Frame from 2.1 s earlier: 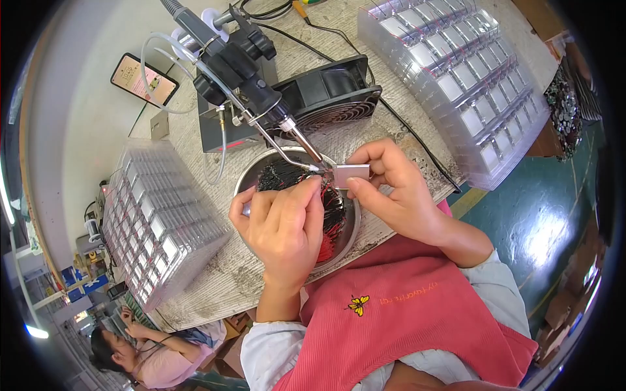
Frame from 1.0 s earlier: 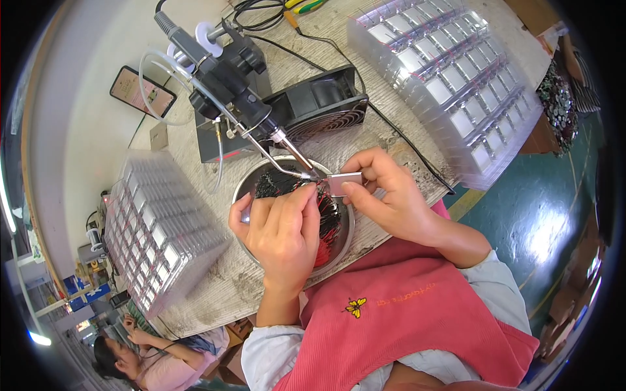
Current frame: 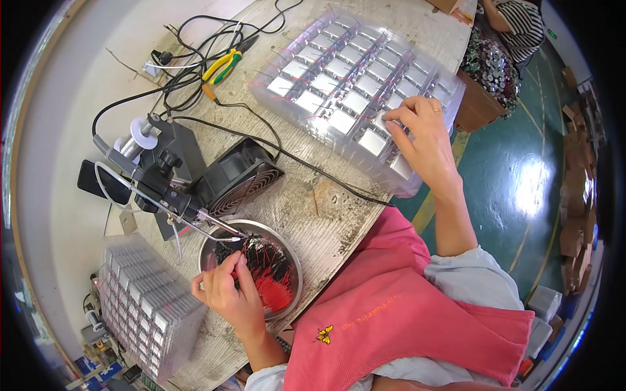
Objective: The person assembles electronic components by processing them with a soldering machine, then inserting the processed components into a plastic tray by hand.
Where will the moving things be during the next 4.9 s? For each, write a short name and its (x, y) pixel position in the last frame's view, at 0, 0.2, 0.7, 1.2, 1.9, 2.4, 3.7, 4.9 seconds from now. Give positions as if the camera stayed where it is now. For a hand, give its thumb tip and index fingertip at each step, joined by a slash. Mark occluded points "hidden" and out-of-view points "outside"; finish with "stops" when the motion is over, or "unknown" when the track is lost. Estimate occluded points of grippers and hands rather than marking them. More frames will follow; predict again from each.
silver battery cell: (372, 143) (372, 143) (378, 136) (334, 200) (279, 224) (266, 226) (269, 227) (276, 225)
short red wire: hidden hidden hidden hidden (259, 248) (257, 239) (259, 235) (266, 239)
left hand: (241, 259)/(237, 255) (237, 261)/(232, 255) (240, 265)/(236, 261) (269, 249)/(263, 247) (256, 256)/(250, 252) (253, 252)/(246, 247) (255, 247)/(248, 243) (240, 254)/(231, 249)
right hand: (392, 129)/(393, 118) (376, 146)/(382, 130) (382, 137)/(391, 126) (345, 200)/(350, 192) (286, 231)/(280, 209) (275, 232)/(268, 209) (277, 233)/(270, 210) (284, 230)/(278, 211)

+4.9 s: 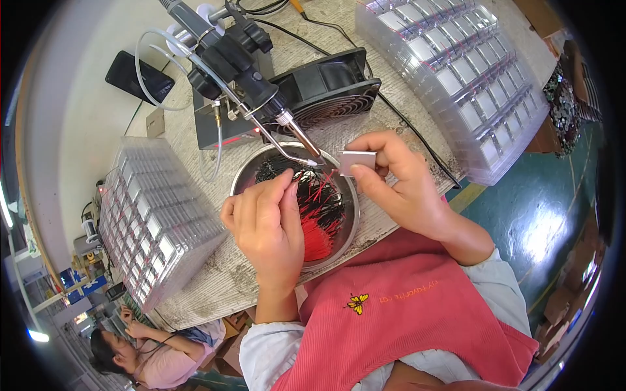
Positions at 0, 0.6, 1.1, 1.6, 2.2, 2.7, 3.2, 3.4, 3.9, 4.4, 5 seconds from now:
silver battery cell: (358, 163) (351, 170) (351, 171) (351, 172) (351, 174) (414, 149) (473, 114) stops
silver battery cell: (489, 151) (489, 151) (489, 151) (489, 151) (489, 151) (489, 151) (490, 149) (491, 148) (492, 146) (491, 147) (418, 181)
short red wire: (330, 176) (327, 180) hidden hidden hidden (372, 155) (447, 102) (448, 103) hidden hidden hidden
left hand: (294, 186)/(288, 176) (312, 181)/(307, 176) (313, 179)/(308, 174) (315, 177)/(310, 173) (318, 180)/(313, 176) (297, 190)/(292, 187) (281, 194)/(277, 189) (277, 194)/(274, 190) (277, 193)/(270, 190) (314, 201)/(306, 194) (311, 199)/(308, 195)
right hand: (357, 172)/(356, 148) (350, 179)/(348, 156) (350, 181)/(347, 157) (350, 182)/(349, 158) (350, 182)/(349, 158) (406, 155)/(406, 142) (470, 125)/(472, 115) (480, 132)/(482, 128) (492, 153)/(504, 137) (486, 154)/(497, 150) (411, 185)/(421, 176)

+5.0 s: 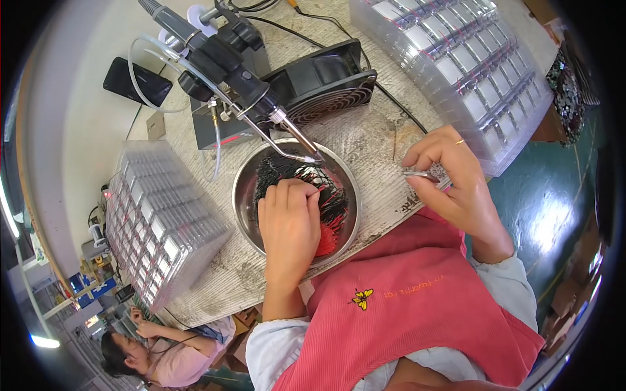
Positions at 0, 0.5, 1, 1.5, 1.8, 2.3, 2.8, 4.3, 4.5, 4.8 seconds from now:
silver battery cell: (420, 174) (392, 167) (392, 167) (386, 167) (370, 162) (354, 154) (351, 155) (354, 158) (355, 155) (358, 150)
short red wire: hidden (314, 187) (312, 186) (310, 185) (310, 181) (312, 178) (315, 173) (321, 170) stops
right hand: (413, 178)/(423, 169) (385, 179)/(393, 164) (385, 178)/(395, 164) (370, 178)/(377, 163) (359, 174)/(357, 151) (349, 166)/(345, 136) stops

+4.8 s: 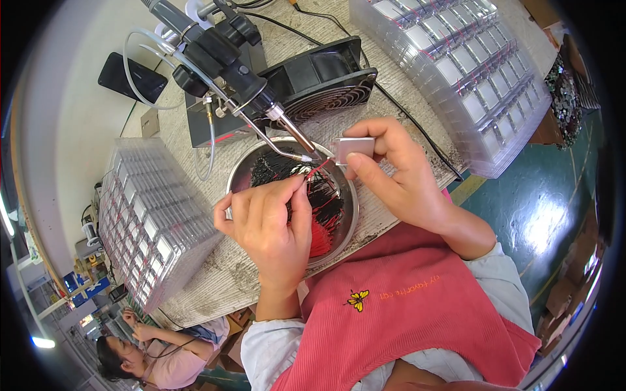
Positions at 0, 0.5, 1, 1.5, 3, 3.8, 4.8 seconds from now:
silver battery cell: (355, 150) (348, 162) (347, 163) (347, 166) (352, 166) (498, 136) (493, 142)
short red wire: (317, 169) (319, 182) (318, 183) (319, 183) (322, 183) hidden hidden
short black wire: hidden (300, 176) (306, 171) (310, 170) (314, 168) (475, 124) hidden
right hand: (351, 162)/(348, 136) (346, 172)/(344, 149) (343, 173)/(341, 149) (345, 175)/(343, 151) (351, 171)/(349, 150) (497, 145)/(501, 134) (503, 129)/(514, 122)

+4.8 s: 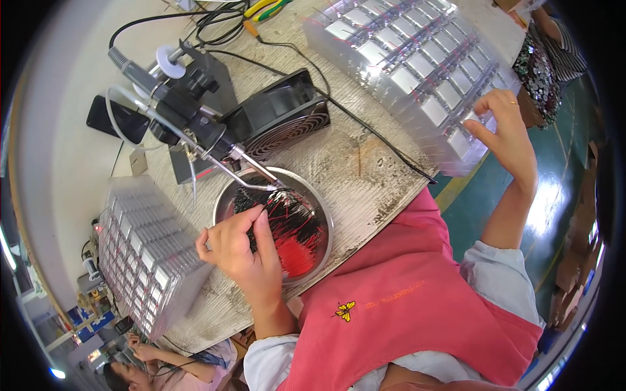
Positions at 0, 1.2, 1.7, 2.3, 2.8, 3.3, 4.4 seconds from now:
silver battery cell: (472, 124) (316, 175) (313, 176) (315, 178) (316, 179) (316, 180) (314, 185)
left hand: (264, 215)/(259, 210) (276, 208)/(272, 205) (277, 206)/(274, 203) (278, 205)/(275, 202) (280, 205)/(276, 203) (281, 205)/(277, 203) (269, 210)/(266, 208)
right hand: (473, 125)/(484, 116) (315, 190)/(311, 160) (314, 192)/(308, 160) (315, 193)/(311, 164) (315, 193)/(312, 165) (316, 193)/(313, 167) (315, 192)/(315, 171)

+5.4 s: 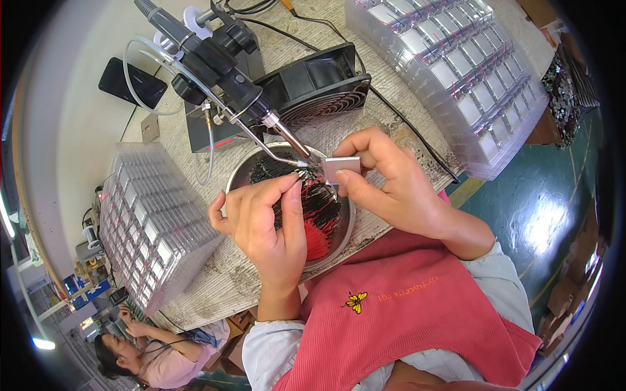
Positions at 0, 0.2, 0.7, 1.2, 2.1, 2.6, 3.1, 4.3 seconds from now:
silver battery cell: (341, 170) (341, 171) (342, 172) (345, 170) (344, 173) (501, 127) stops
left hand: (294, 185)/(290, 182) (295, 185)/(291, 181) (297, 185)/(293, 180) (297, 184)/(295, 179) (298, 188)/(296, 184) (278, 193)/(273, 187) (277, 196)/(275, 190) (276, 201)/(276, 192)
right hand: (339, 178)/(345, 157) (341, 178)/(345, 157) (341, 179)/(345, 157) (342, 177)/(345, 156) (349, 178)/(351, 160) (504, 135)/(512, 124) (504, 135)/(510, 125) (516, 113)/(523, 108)

